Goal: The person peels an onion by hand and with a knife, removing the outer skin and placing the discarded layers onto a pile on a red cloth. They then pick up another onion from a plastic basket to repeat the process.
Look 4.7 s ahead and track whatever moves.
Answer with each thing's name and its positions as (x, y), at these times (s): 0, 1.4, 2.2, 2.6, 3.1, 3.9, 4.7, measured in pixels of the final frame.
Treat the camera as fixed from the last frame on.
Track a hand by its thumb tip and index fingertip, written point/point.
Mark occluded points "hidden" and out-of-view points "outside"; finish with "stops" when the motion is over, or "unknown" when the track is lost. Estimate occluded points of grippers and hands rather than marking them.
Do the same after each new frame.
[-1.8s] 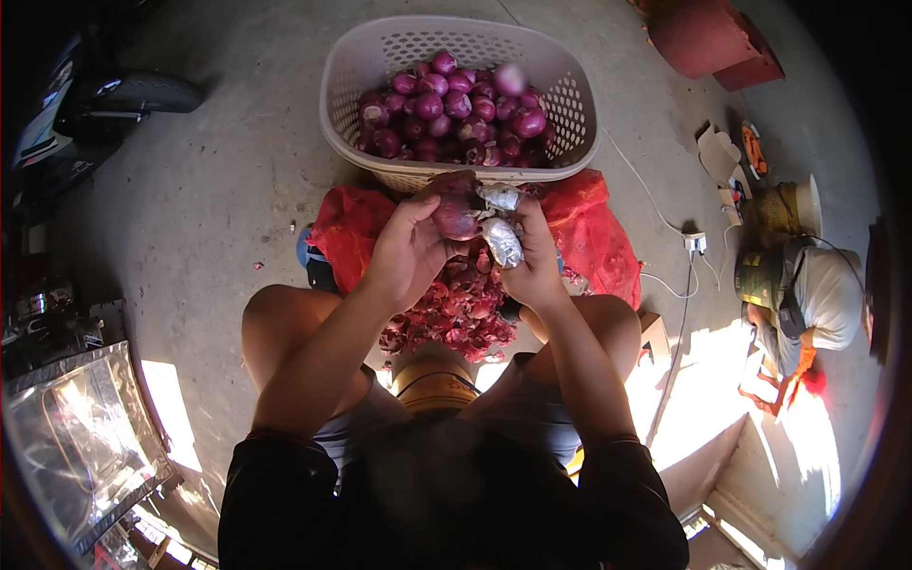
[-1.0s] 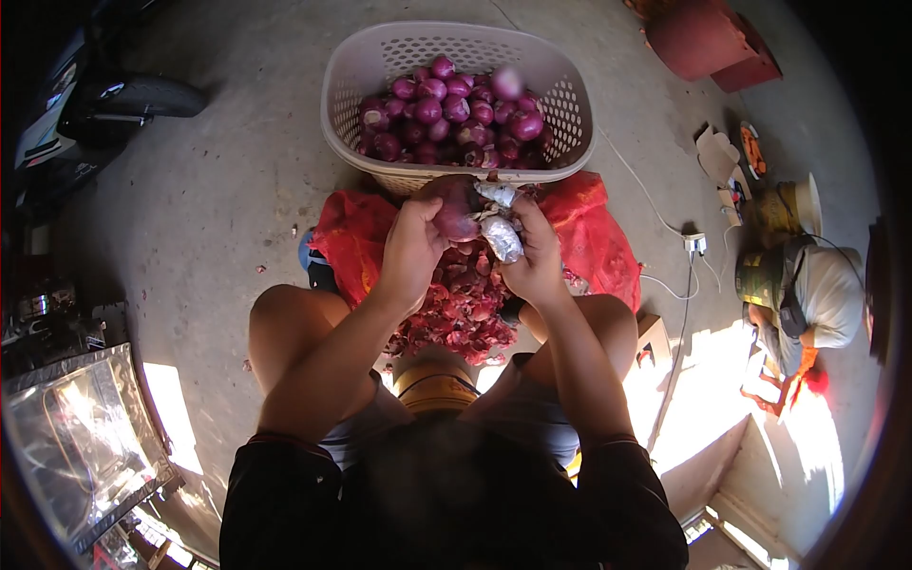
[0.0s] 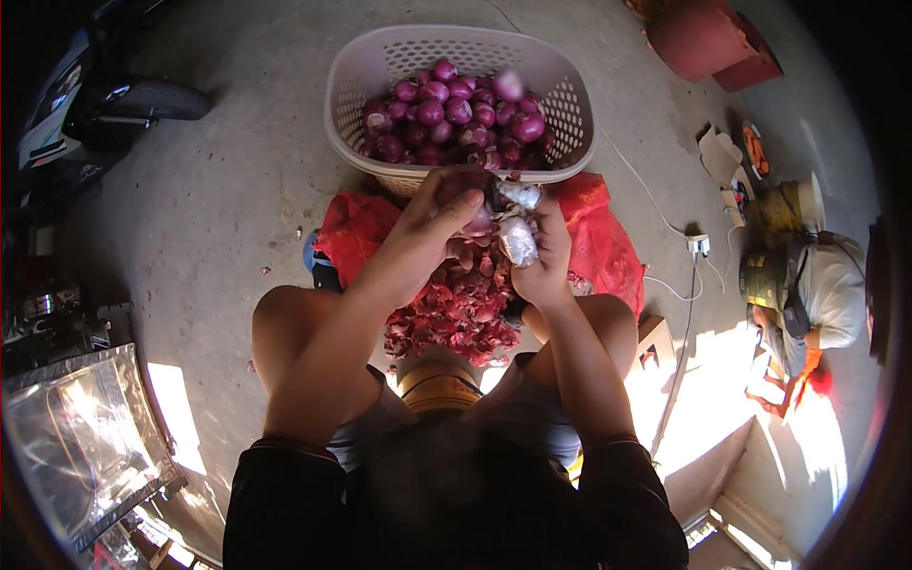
red onion: (465, 201) (446, 204) (439, 200) (440, 211) (444, 223) (448, 205) (443, 200)
small knife with dark handle: (502, 207) (541, 234) (511, 242) (488, 236) (485, 232) (508, 246) (493, 226)
left hand: (465, 180)/(485, 184) (398, 204)/(449, 167) (415, 185)/(433, 169) (437, 210)/(445, 183) (425, 195)/(450, 180) (469, 241)/(450, 160) (463, 237)/(438, 160)
right hand: (497, 229)/(507, 193) (575, 206)/(540, 184) (483, 252)/(509, 177) (467, 263)/(480, 201) (470, 260)/(487, 202) (488, 261)/(504, 196) (482, 246)/(487, 205)

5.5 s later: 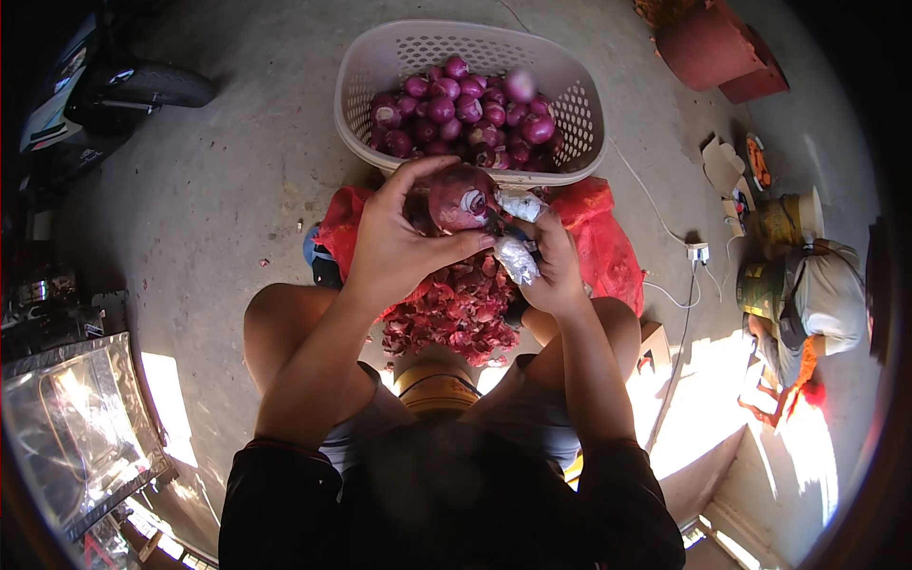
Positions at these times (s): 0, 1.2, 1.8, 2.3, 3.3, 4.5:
small knife with dark handle: (510, 228) (519, 229) (514, 222) (526, 215) (515, 228) (524, 213)
right hand: (493, 252)/(506, 202) (503, 250)/(520, 200) (503, 241)/(513, 203) (508, 232)/(528, 187) (500, 253)/(514, 200) (516, 231)/(526, 189)

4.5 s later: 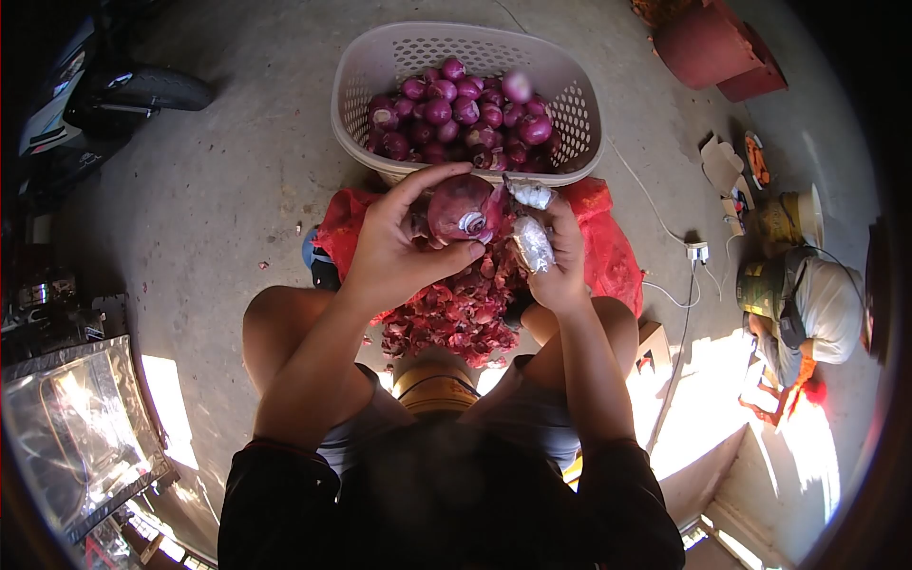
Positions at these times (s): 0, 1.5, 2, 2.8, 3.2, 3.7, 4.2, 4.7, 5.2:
red onion: (465, 211) (452, 202) (445, 210) (446, 202) (436, 188) (451, 202) (442, 189) (448, 191) (441, 186)
small knife with dark handle: (519, 215) (495, 215) (498, 222) (515, 205) (521, 224) (503, 215) (509, 237) (503, 232) (495, 231)
left hand: (480, 249)/(467, 165) (469, 232)/(458, 158) (455, 228)/(461, 167) (438, 217)/(448, 160) (438, 204)/(433, 146) (447, 211)/(452, 158) (447, 198)/(428, 150) (415, 174)/(435, 146) (440, 195)/(422, 150)
right hand: (511, 234)/(521, 191) (491, 238)/(491, 198) (483, 253)/(492, 204) (508, 221)/(509, 176) (494, 244)/(516, 180) (491, 239)/(498, 195) (484, 250)/(501, 185) (483, 250)/(488, 190) (478, 254)/(497, 194)

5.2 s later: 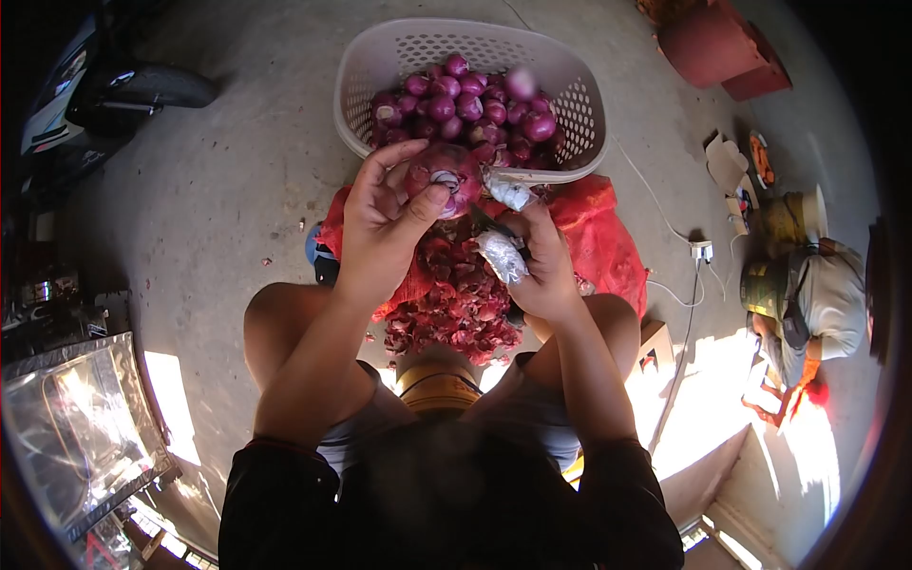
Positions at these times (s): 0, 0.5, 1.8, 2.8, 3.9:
red onion: (443, 181) (444, 181) (447, 186) (468, 197) (441, 220)
small knife with dark handle: (497, 227) (497, 221) (493, 210) (534, 200) (492, 248)
left hand: (442, 190)/(424, 145) (450, 193)/(428, 147) (461, 205)/(428, 158) (428, 205)/(439, 151) (430, 211)/(447, 167)
right hand: (481, 250)/(500, 190) (484, 248)/(491, 205) (482, 233)/(498, 186) (532, 201)/(534, 166) (471, 270)/(489, 205)

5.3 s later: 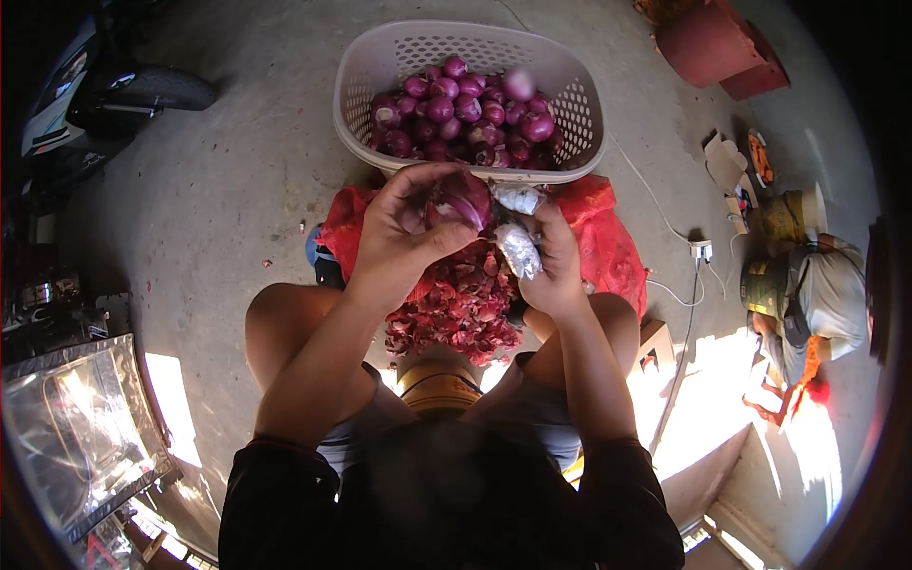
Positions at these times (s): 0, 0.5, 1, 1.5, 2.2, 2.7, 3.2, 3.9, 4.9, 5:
red onion: (456, 205) (447, 201) (439, 201) (439, 203) (437, 202) (437, 205) (434, 204) (437, 206) (446, 202) (445, 201)
small knife with dark handle: (509, 221) (501, 231) (500, 229) (497, 228) (494, 221) (499, 230) (491, 222) (493, 218) (501, 201) (503, 200)
left hand: (470, 230)/(452, 169) (480, 249)/(445, 161) (479, 243)/(448, 162) (479, 244)/(452, 164) (480, 244)/(452, 162) (478, 245)/(451, 163) (477, 245)/(453, 163) (478, 249)/(454, 165) (465, 229)/(444, 156) (467, 229)/(448, 155)
right hand: (494, 238)/(512, 193) (487, 253)/(503, 200) (489, 253)/(497, 207) (489, 254)/(495, 205) (484, 246)/(489, 201) (486, 257)/(494, 205) (478, 250)/(488, 202) (484, 240)/(484, 201) (495, 237)/(503, 197) (499, 234)/(505, 192)

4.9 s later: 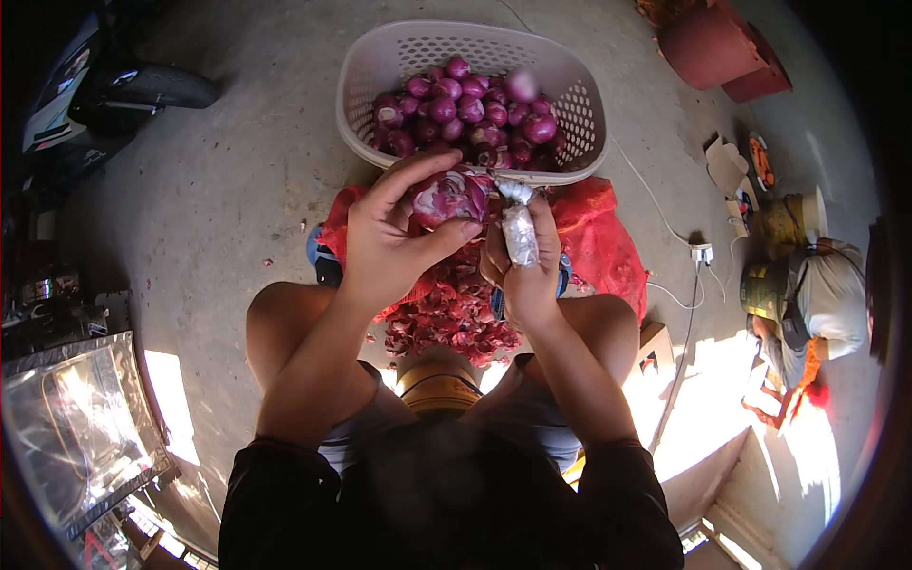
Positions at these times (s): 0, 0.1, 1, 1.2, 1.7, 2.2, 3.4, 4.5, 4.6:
red onion: (449, 202) (449, 202) (452, 196) (450, 192) (438, 193) (443, 207) (444, 221) (426, 212) (434, 216)
small knife with dark handle: (504, 202) (506, 202) (508, 204) (518, 197) (524, 223) (497, 228) (502, 240) (520, 259) (522, 262)
left hand: (468, 230)/(447, 157) (470, 230)/(452, 156) (463, 229)/(447, 152) (457, 230)/(437, 146) (435, 233)/(422, 146) (454, 246)/(434, 173) (452, 264)/(434, 190) (399, 213)/(408, 150) (423, 232)/(426, 159)
right hand: (498, 238)/(506, 198) (501, 235)/(508, 193) (497, 228)/(507, 186) (508, 218)/(519, 178) (501, 248)/(515, 179) (482, 251)/(486, 206) (485, 268)/(492, 212) (494, 266)/(515, 209) (494, 274)/(519, 213)

